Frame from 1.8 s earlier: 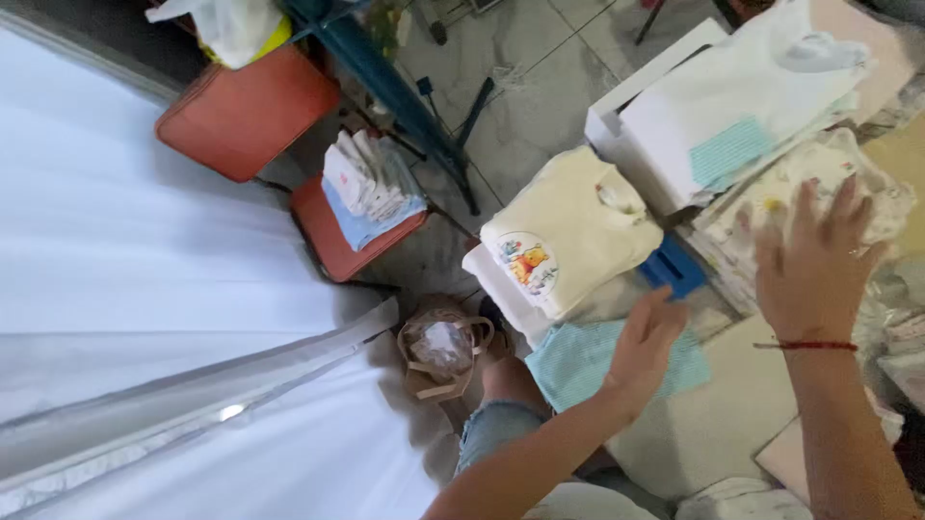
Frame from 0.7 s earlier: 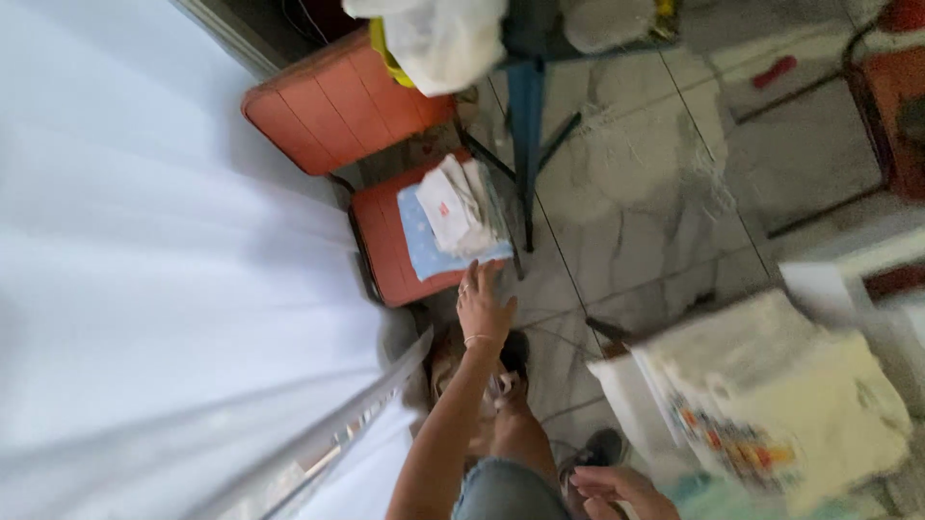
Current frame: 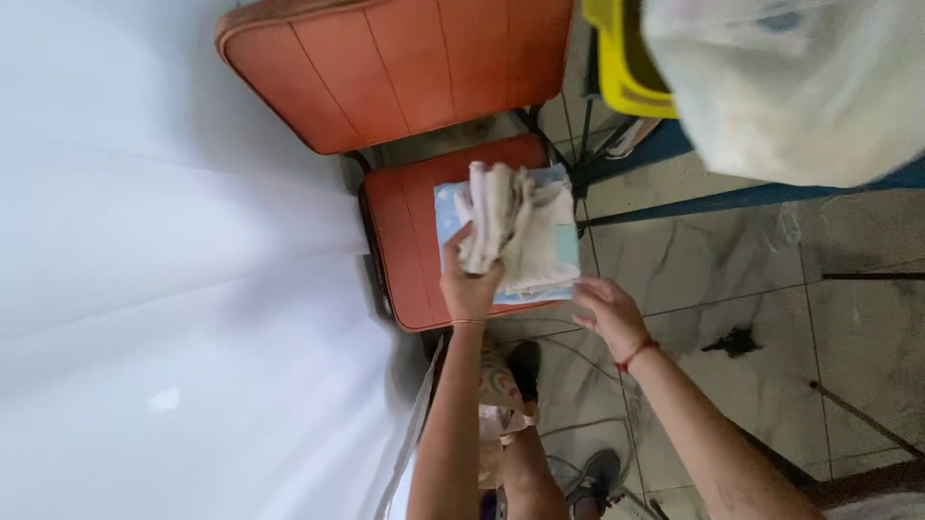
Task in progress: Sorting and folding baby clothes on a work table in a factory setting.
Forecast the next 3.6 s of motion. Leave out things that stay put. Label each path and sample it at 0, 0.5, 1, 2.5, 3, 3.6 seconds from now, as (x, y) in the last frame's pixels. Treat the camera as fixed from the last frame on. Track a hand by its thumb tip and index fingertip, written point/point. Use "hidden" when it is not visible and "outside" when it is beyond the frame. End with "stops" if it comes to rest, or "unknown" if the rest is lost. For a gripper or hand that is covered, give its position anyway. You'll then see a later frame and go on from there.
bundle of white baby clothes: (491, 217) (388, 231) (414, 252) (627, 442) stops
white shirt with teal pocket: (546, 243) (537, 238) (535, 245) outside outside outside
left hand: (501, 264)/(468, 227) (415, 263)/(386, 244) (466, 312)/(445, 260) outside outside outside
right hand: (573, 288)/(580, 277) (555, 266)/(583, 264) (540, 263)/(552, 254) outside outside outside

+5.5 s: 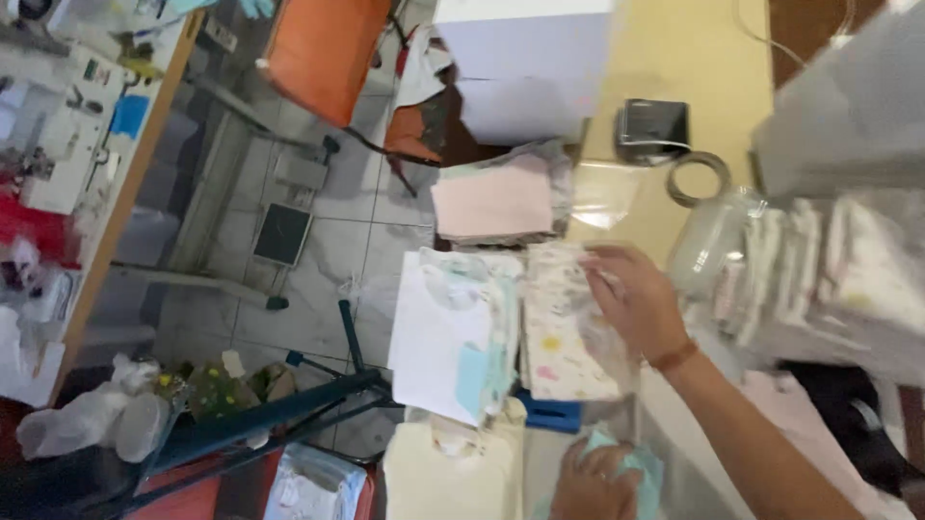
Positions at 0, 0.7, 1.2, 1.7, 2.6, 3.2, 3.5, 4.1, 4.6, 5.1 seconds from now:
folded teal pants: (614, 469) (608, 465) (602, 461) outside stops
folded pale pink pants: (494, 198) (474, 192) (476, 170) (799, 467) outside outside outside outside outside outside
stack of green printed shirts: (554, 188) (536, 154) (509, 216) (651, 420) outside outside (616, 511) (612, 514) outside outside
right hand: (593, 278)/(589, 266) (507, 172)/(535, 185) (521, 179)/(521, 182) (859, 469)/(812, 431) outside outside outside outside outside outside

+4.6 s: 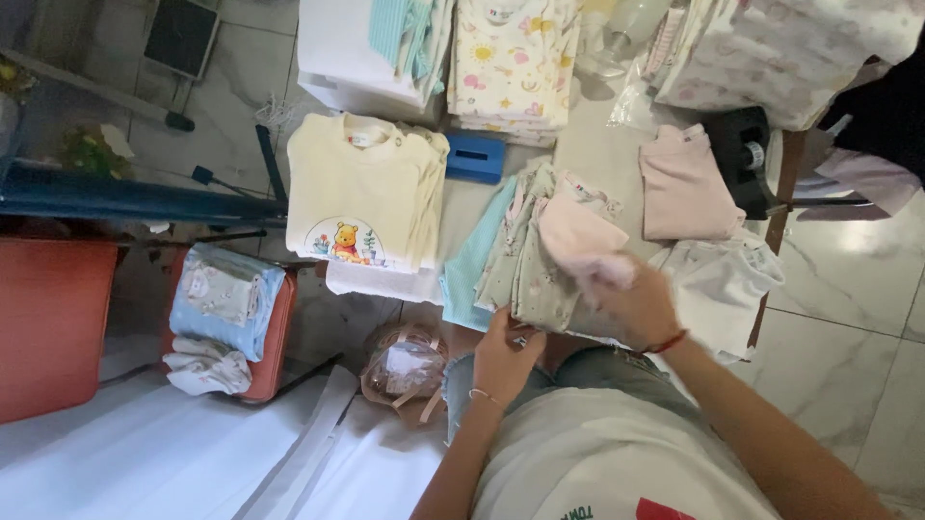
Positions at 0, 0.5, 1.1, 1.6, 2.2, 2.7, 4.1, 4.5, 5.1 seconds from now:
folded pale pink pants: (582, 238) (685, 216) (649, 224) (649, 224) (649, 224) (649, 224) hidden hidden hidden
stack of green printed shirts: (528, 253) (555, 254) (646, 239) (559, 238) (742, 162) (633, 225) (628, 242) stops
green printed shirt with pink collar: hidden hidden (537, 252) (537, 252) (537, 251) (467, 311) (635, 230) stops
green printed shirt with pink collar: hidden hidden hidden hidden hidden (551, 256) (538, 254) (527, 230) hidden
green printed bibs: hidden hidden hidden hidden hidden hidden (821, 215) (637, 158) (527, 239)
left hand: (543, 330)/(520, 304) (531, 316)/(520, 315) (497, 314)/(471, 294) (563, 302)/(552, 286) (501, 303)/(472, 303) (440, 343)/(445, 318) (540, 272)/(514, 263) (505, 283)/(477, 242) (322, 369)/(325, 373)
right hand: (586, 278)/(592, 265) (687, 284)/(684, 236) (642, 264)/(649, 231) (570, 303)/(582, 274) (731, 224)/(749, 192) (639, 260)/(640, 247) (855, 237)/(862, 221) (609, 228)/(599, 189) (503, 309)/(497, 272)

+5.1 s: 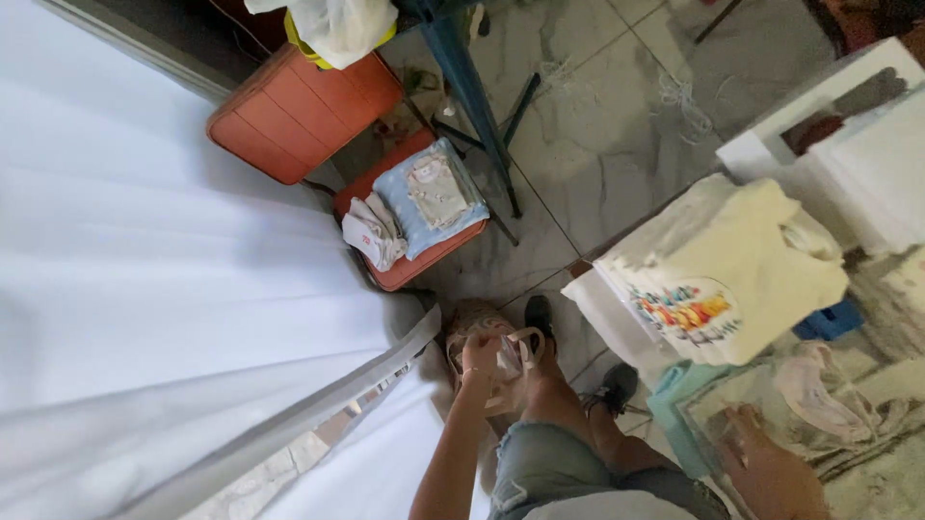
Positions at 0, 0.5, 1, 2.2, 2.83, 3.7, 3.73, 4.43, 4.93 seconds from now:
left hand: (499, 338)/(500, 343) (619, 410)/(609, 402) outside outside outside outside outside/(919, 30) unknown
right hand: (717, 449)/(729, 410) (697, 430)/(720, 412) outside outside outside outside outside outside outside

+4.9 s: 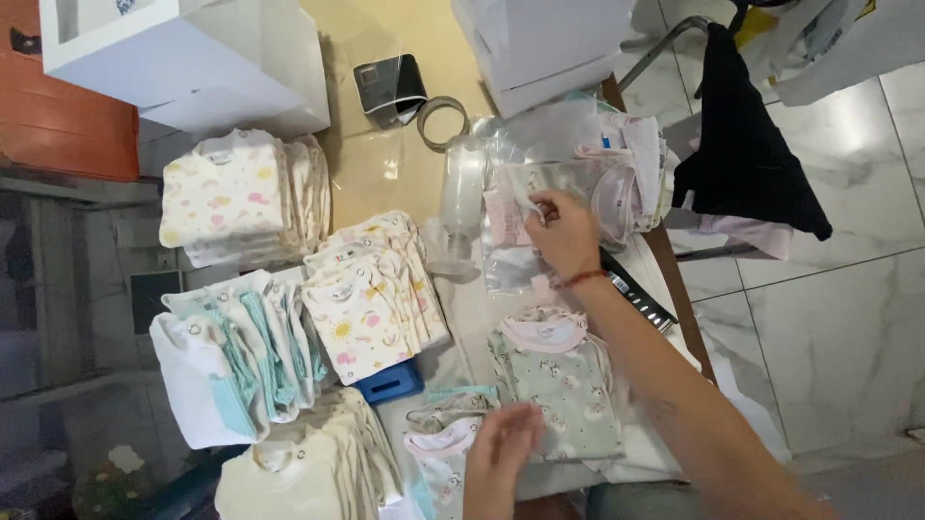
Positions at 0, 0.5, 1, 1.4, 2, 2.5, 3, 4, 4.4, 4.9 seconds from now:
green printed shirt with pink collar: (559, 384) (559, 384) (559, 384) (559, 384) (559, 384) (553, 383) (548, 401) (534, 408) (530, 423) (530, 423)
small bunch of green printed shirts: (549, 202) (509, 420) (657, 443) (679, 450) (657, 394) (717, 403) (734, 413) (694, 393) (662, 407) (652, 420)
left hand: (527, 423)/(533, 410) (550, 334)/(579, 319) (530, 468)/(559, 423) outside (510, 519)/(509, 498) (528, 438)/(520, 442) (542, 405)/(540, 389) (524, 446)/(494, 401) outside outside/(473, 518)
right hand: (530, 220)/(528, 202) (555, 468)/(543, 451) (655, 454)/(649, 425) (718, 501)/(687, 467) (687, 429)/(667, 408) (757, 437)/(744, 372) (775, 455)/(744, 366) (733, 409)/(726, 399) (669, 421)/(704, 390) outside/(435, 514)

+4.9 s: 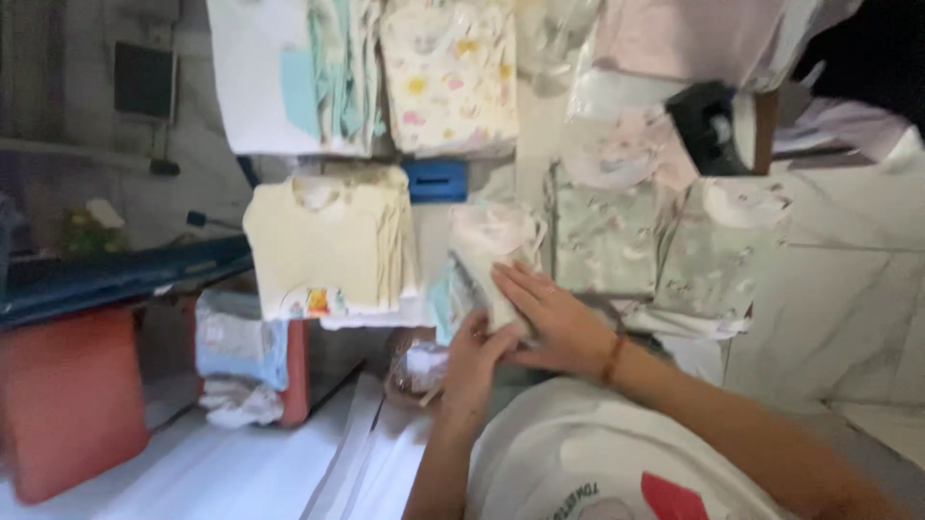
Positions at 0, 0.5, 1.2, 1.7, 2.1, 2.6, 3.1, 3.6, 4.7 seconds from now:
stack of green printed shirts: (604, 234) (604, 234) (604, 234) (604, 234) (604, 234) (604, 234) (604, 234) (604, 234) (628, 229)
green printed shirt with pink collar: hidden (492, 269) (605, 174) (595, 219) (606, 225) (605, 222) (605, 222) hidden hidden
green printed bibs: (491, 267) (792, 180) (886, 197) outside (731, 247) (731, 244) (868, 91) (617, 198) (619, 211)
small bunch of green printed shirts: (723, 253) (723, 253) (723, 253) (723, 253) (723, 253) (723, 253) (821, 136) (611, 221) (620, 239)
left hand: (523, 326)/(505, 311) (466, 321)/(445, 326) (582, 252)/(553, 241) (592, 227)/(565, 211) (606, 239)/(608, 196) (679, 329)/(684, 310) (594, 313)/(587, 300) (592, 305)/(573, 305) (550, 233)/(560, 208)
right hand: (503, 356)/(495, 276) (806, 219)/(825, 175) outside/(915, 214) outside (727, 303)/(718, 256) (725, 294)/(717, 255) (811, 237)/(852, 242) (605, 283)/(587, 228) (660, 313)/(681, 221)

